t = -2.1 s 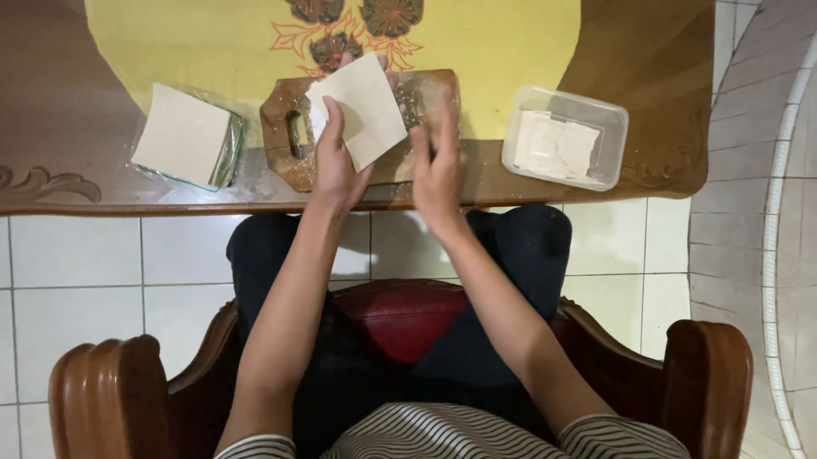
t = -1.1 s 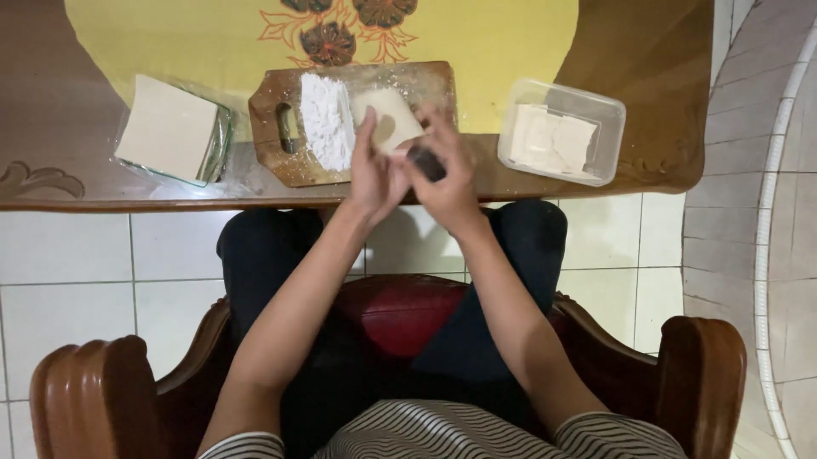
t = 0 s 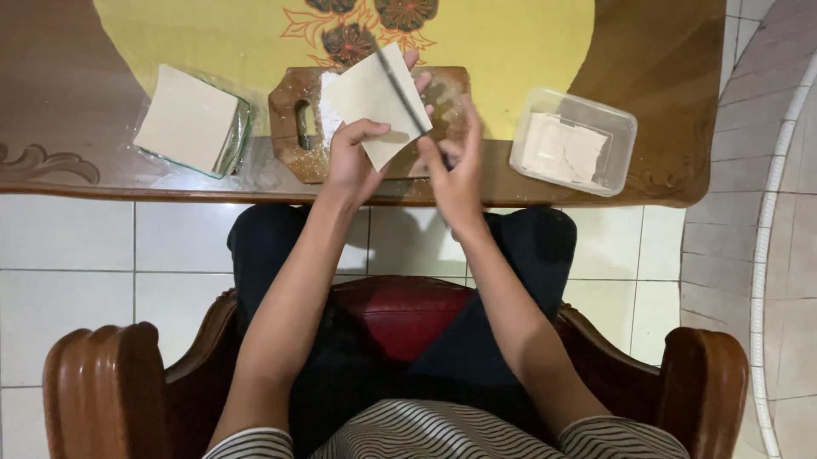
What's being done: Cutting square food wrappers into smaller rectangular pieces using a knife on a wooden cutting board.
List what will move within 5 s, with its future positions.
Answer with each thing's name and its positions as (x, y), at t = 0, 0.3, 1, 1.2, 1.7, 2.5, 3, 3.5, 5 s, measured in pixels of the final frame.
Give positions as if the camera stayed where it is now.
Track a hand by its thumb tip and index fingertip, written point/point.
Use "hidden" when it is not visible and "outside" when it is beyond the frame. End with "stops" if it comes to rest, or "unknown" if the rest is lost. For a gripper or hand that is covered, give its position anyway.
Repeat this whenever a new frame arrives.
square cream dough wrapper: (378, 103) (380, 105) (376, 105) (379, 106) (375, 102) (363, 97) (408, 108) (389, 114) (378, 107)
black-handled kitchen knife: (415, 117) (419, 138) (404, 130) (396, 138) (421, 134) (427, 116) (494, 91) (480, 99) (420, 111)
left hand: (401, 129)/(400, 81) (407, 123)/(403, 73) (386, 137)/(384, 98) (389, 139)/(390, 98) (391, 128)/(393, 74) (372, 119)/(371, 83) (363, 102)/(390, 49) (377, 110)/(386, 101) (373, 120)/(386, 93)
right hand: (418, 135)/(464, 89) (418, 143)/(454, 101) (414, 143)/(466, 95) (406, 150)/(440, 101) (414, 141)/(454, 94) (431, 124)/(452, 95) (451, 114)/(502, 84) (473, 118)/(507, 87) (433, 134)/(465, 91)

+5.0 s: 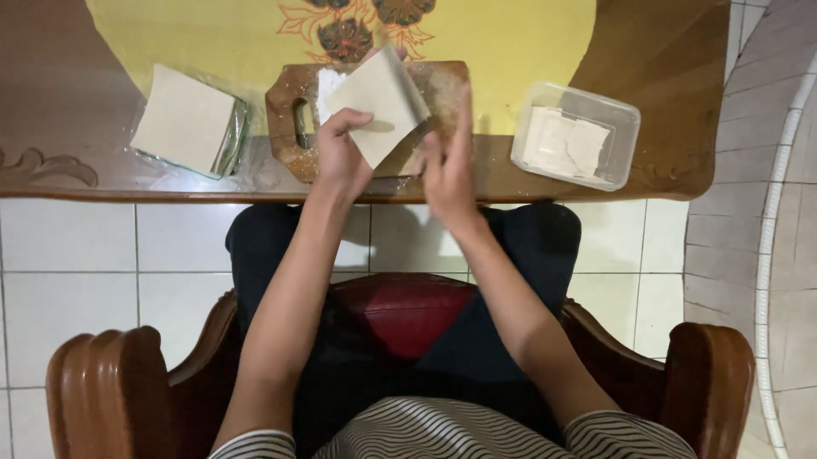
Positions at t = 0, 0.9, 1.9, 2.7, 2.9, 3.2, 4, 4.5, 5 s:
square cream dough wrapper: (375, 105) (372, 102) (370, 103) (412, 111) (401, 126) (362, 89) (363, 92) (363, 89) (370, 96)
black-handled kitchen knife: (417, 108) (408, 130) (397, 132) (482, 82) (463, 84) (417, 115) (380, 132) (408, 114) (404, 127)
left hand: (370, 118)/(382, 90) (361, 116)/(362, 51) (358, 116)/(366, 47) (383, 118)/(410, 95) (402, 111)/(420, 120) (339, 81)/(378, 71) (334, 77)/(383, 45) (338, 80)/(388, 55) (338, 82)/(388, 70)
right hand: (431, 132)/(463, 87) (409, 131)/(437, 87) (401, 141)/(436, 91) (446, 109)/(504, 65) (435, 113)/(494, 61) (435, 130)/(461, 85) (396, 151)/(429, 96) (407, 128)/(459, 73) (405, 135)/(435, 84)

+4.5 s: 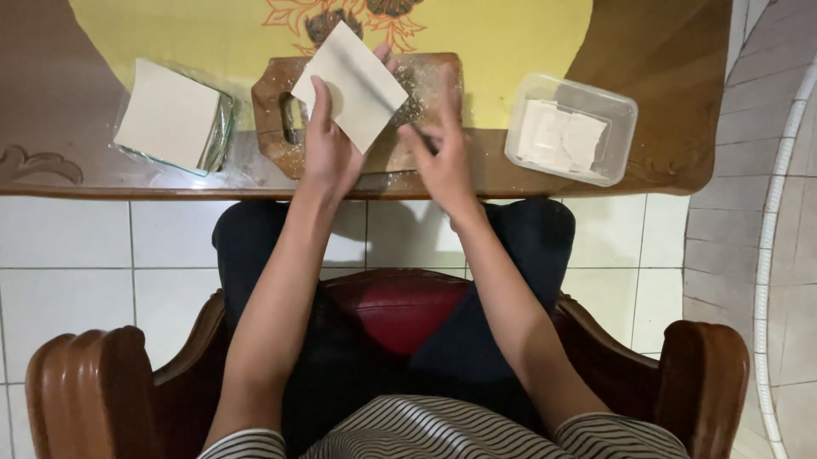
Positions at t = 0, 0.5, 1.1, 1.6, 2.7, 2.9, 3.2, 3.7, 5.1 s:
square cream dough wrapper: (350, 87) (357, 95) (373, 91) (373, 102) (347, 86) (349, 85) (354, 83) (355, 85) (358, 108)
black-handled kitchen knife: (397, 112) (392, 126) (447, 79) (461, 76) (372, 118) (408, 108) (383, 105) (402, 100) (383, 112)
left hand: (322, 78)/(375, 51) (323, 80)/(376, 66) (348, 84)/(389, 56) (362, 90)/(384, 96) (320, 79)/(360, 68) (326, 80)/(358, 74) (322, 81)/(371, 70) (331, 83)/(363, 72) (344, 92)/(355, 42)
right hand: (396, 126)/(448, 70) (394, 134)/(423, 81) (411, 119)/(466, 68) (452, 98)/(497, 62) (388, 140)/(416, 90) (414, 117)/(430, 80) (395, 136)/(406, 93) (417, 119)/(441, 75) (389, 141)/(423, 88)

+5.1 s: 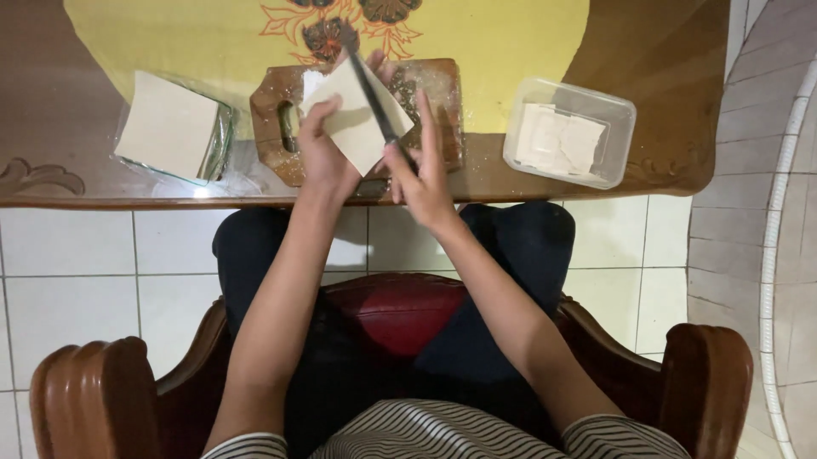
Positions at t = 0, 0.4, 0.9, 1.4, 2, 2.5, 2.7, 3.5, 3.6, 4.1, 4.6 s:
square cream dough wrapper: (357, 113) (364, 119) (364, 120) (366, 122) (365, 120) (360, 137) (306, 158) (307, 188) (306, 185) (305, 191) (298, 193)
black-handled kitchen knife: (382, 117) (400, 116) (381, 122) (407, 112) (403, 98) (411, 106) (433, 123) (442, 150) (449, 151) (441, 152) (421, 153)
left hand: (343, 99)/(353, 48) (352, 119)/(386, 65) (354, 116)/(366, 50) (360, 119)/(358, 49) (353, 114)/(362, 52) (317, 104)/(340, 67) (243, 139)/(279, 102) (263, 188)/(277, 133) (261, 188)/(274, 132) (257, 191)/(274, 137) (252, 196)/(267, 137)
right hand: (388, 146)/(422, 93) (408, 131)/(456, 86) (397, 134)/(441, 84) (419, 124)/(468, 78) (427, 121)/(442, 96) (436, 131)/(442, 122) (438, 160)/(449, 135) (443, 185)/(446, 160) (454, 185)/(461, 154) (442, 177)/(443, 152) (422, 181)/(424, 154)

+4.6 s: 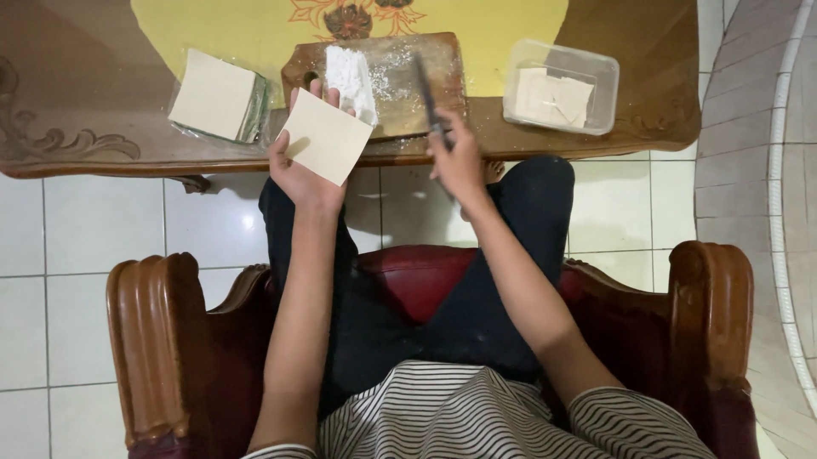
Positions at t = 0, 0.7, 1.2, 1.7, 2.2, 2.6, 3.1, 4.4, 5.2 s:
square cream dough wrapper: (324, 136) (323, 140) (324, 137) (321, 135) (289, 142) (274, 138) (281, 131) (284, 132) (318, 143)
black-handled kitchen knife: (430, 108) (443, 92) (442, 90) (467, 115) (454, 114) (447, 142) (427, 142) (393, 109) (397, 105)
left hand: (287, 131)/(297, 91) (295, 144)/(298, 94) (294, 141)/(297, 91) (291, 138)/(294, 93) (266, 139)/(255, 98) (259, 133)/(248, 110) (260, 113)/(262, 109) (270, 128)/(261, 99) (287, 139)/(301, 98)
right hand: (432, 134)/(433, 109) (450, 122)/(450, 99) (450, 119)/(449, 97) (467, 145)/(470, 119) (459, 145)/(460, 121) (451, 175)/(453, 152) (427, 166)/(433, 148) (397, 144)/(398, 123) (399, 143)/(399, 117)

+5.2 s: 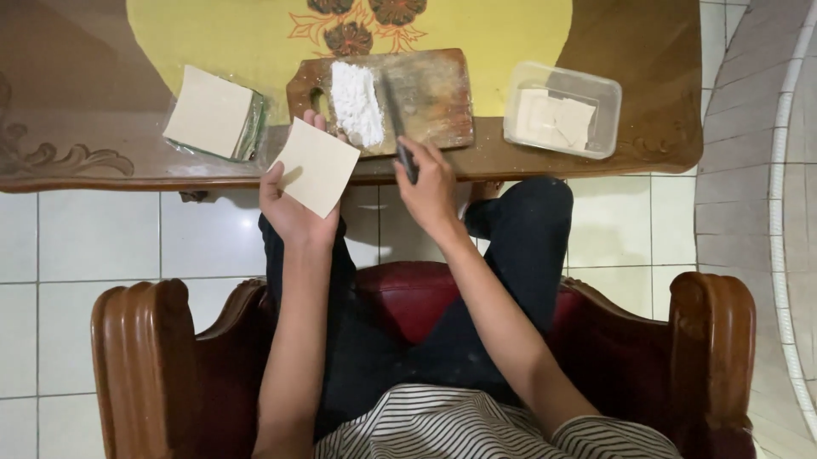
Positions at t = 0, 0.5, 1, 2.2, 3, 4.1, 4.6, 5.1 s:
square cream dough wrapper: (315, 167) (316, 193) (304, 200) (413, 102) (433, 93) stops
black-handled kitchen knife: (397, 128) (412, 123) (401, 147) (502, 108) (475, 116) (402, 133) (467, 83) (441, 105)
left hand: (283, 164)/(299, 120) (284, 192)/(308, 149) (276, 201)/(295, 147) (408, 100)/(416, 74) (425, 106)/(404, 47) (305, 65)/(291, 38) (408, 101)/(422, 82) (416, 123)/(421, 98)
right hand: (399, 165)/(398, 139) (408, 160)/(413, 131) (401, 190)/(403, 155) (486, 142)/(511, 118) (470, 146)/(489, 120) (406, 177)/(407, 145) (458, 131)/(470, 84) (440, 142)/(444, 101)

